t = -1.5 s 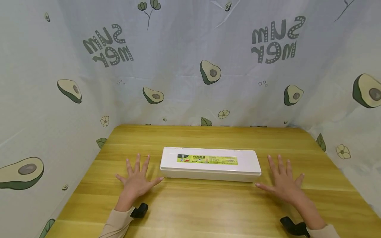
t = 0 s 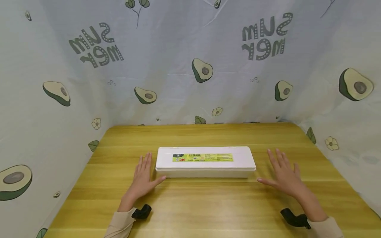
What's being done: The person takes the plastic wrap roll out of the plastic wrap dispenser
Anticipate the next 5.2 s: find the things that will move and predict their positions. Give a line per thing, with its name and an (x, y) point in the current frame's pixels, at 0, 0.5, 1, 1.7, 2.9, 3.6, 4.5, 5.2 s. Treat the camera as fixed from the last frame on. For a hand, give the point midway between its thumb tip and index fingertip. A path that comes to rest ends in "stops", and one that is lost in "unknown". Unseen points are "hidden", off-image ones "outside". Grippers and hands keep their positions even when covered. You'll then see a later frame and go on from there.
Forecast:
left hand: (164, 166) (166, 165) (167, 165) (167, 162) (169, 161) (171, 161) unknown

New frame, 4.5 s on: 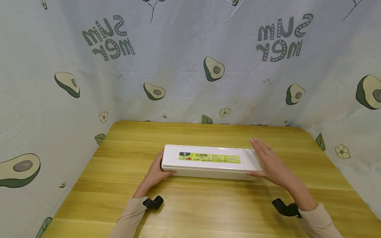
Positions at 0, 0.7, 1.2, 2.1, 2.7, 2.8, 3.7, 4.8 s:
right hand: (256, 157) (247, 157) (241, 157) (232, 157) (227, 158) (226, 157) (220, 159) unknown

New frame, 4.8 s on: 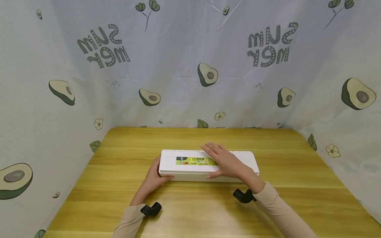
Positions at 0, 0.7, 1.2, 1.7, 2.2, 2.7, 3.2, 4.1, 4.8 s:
white plastic wrap dispenser lid with green label: (208, 161) (209, 162) (209, 162) (210, 162) (214, 160) (221, 159) (229, 159) (235, 159) (242, 160)

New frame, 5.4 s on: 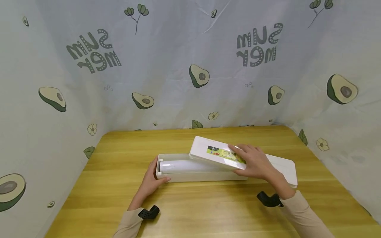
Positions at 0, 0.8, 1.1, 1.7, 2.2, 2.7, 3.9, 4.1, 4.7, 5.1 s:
white plastic wrap dispenser lid with green label: (243, 158) (245, 158) (248, 159) (253, 159) (260, 160) (264, 161) (277, 161) (279, 162) (285, 163) (287, 164)
right hand: (239, 158) (242, 158) (244, 158) (250, 159) (255, 158) (259, 159) (272, 158) (274, 159) (280, 159) (282, 158)

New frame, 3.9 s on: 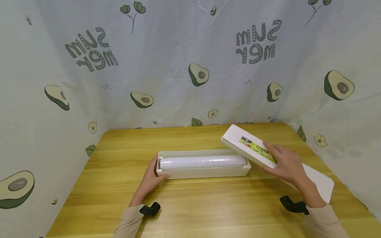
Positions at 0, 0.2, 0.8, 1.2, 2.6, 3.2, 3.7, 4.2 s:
white plastic wrap dispenser lid with green label: (276, 158) (277, 159) (283, 160) (286, 161) (294, 162) (301, 164) (306, 167) (310, 168)
right hand: (270, 155) (272, 156) (278, 156) (281, 155) (288, 156) (295, 157) (300, 158) (306, 159)

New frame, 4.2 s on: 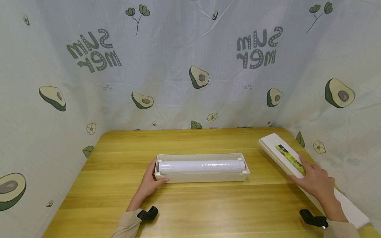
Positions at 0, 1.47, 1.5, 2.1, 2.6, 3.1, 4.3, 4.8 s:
white plastic wrap dispenser lid with green label: (308, 174) (326, 181) (326, 181) (329, 184) (331, 187) stops
right hand: (304, 165) (324, 171) (324, 171) (329, 176) (331, 180) (332, 181) (331, 180) (323, 167)

